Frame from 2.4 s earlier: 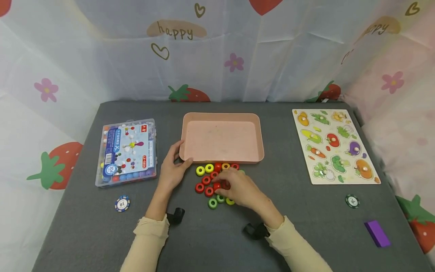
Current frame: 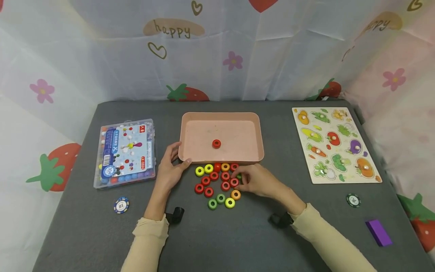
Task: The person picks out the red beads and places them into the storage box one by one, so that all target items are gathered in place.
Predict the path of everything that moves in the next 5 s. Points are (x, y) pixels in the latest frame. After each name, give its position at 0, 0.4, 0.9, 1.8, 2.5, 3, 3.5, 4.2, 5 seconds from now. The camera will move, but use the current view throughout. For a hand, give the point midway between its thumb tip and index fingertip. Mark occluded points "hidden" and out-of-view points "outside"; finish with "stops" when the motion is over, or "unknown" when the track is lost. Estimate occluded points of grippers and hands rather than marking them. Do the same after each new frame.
red ring bead: (235, 182) (232, 168) (229, 142) (224, 143) stops
red ring bead: (225, 176) (225, 176) (225, 176) (225, 176) (225, 177) (230, 151) (233, 142) stops
right hand: (230, 180) (228, 169) (225, 143) (221, 156) (222, 175) (226, 152) (229, 143) (219, 156) (212, 173)

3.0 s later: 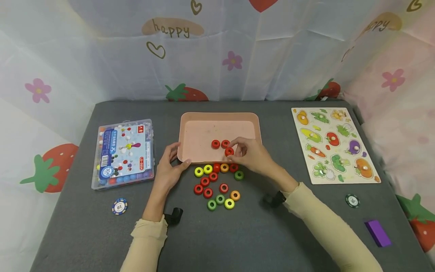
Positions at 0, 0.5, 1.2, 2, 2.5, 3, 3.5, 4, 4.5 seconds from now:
red ring bead: (229, 152) (232, 142) stops
red ring bead: (216, 168) (216, 168) (216, 168) (215, 174) (223, 151) (230, 150) (227, 151) (222, 153) (222, 153)
red ring bead: (213, 177) (213, 177) (213, 177) (213, 177) (213, 177) (213, 177) (213, 177) (213, 186) (222, 154)
right hand: (226, 153) (228, 143) (218, 156) (212, 174) (219, 152) (227, 150) (219, 155) (210, 183) (218, 155)

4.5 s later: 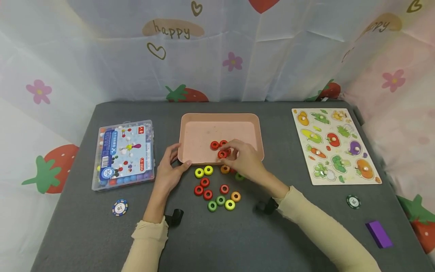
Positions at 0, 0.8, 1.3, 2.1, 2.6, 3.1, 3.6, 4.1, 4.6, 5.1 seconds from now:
red ring bead: (222, 155) (232, 150) (226, 150) stops
red ring bead: (224, 189) (224, 189) (224, 189) (240, 147) (233, 143) stops
red ring bead: (234, 169) (234, 169) (234, 169) (234, 169) (234, 169) (234, 169) (232, 171) (230, 174) (235, 152) (233, 150)
right hand: (218, 156) (229, 155) (220, 186) (234, 148) (233, 150) (232, 161) (229, 170) (225, 173) (229, 152) (230, 149)

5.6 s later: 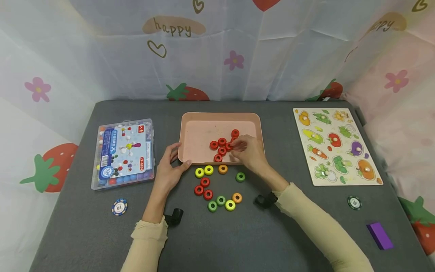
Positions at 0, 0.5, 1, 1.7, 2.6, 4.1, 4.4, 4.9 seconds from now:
red ring bead: (205, 181) (205, 181) (204, 184) (219, 153) (231, 148) (224, 144) stops
red ring bead: (199, 190) (199, 190) (199, 190) (199, 190) (199, 190) (196, 193) (201, 180) (230, 146)
right hand: (227, 149) (209, 173) (202, 183) (214, 154) (229, 149) (194, 190) (199, 178) (224, 147)

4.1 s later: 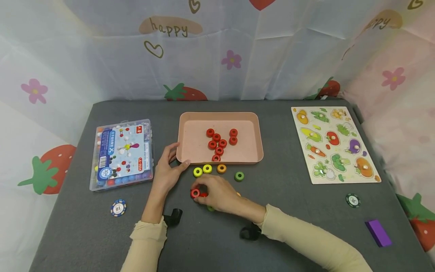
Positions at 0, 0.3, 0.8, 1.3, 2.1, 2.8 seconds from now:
red ring bead: (195, 193) (200, 180) (228, 146) (230, 149) stops
red ring bead: (204, 195) (204, 195) (204, 195) (204, 195) (210, 194) (214, 179)
right hand: (193, 190) (197, 178) (222, 146) (226, 148) (207, 185) (208, 179)

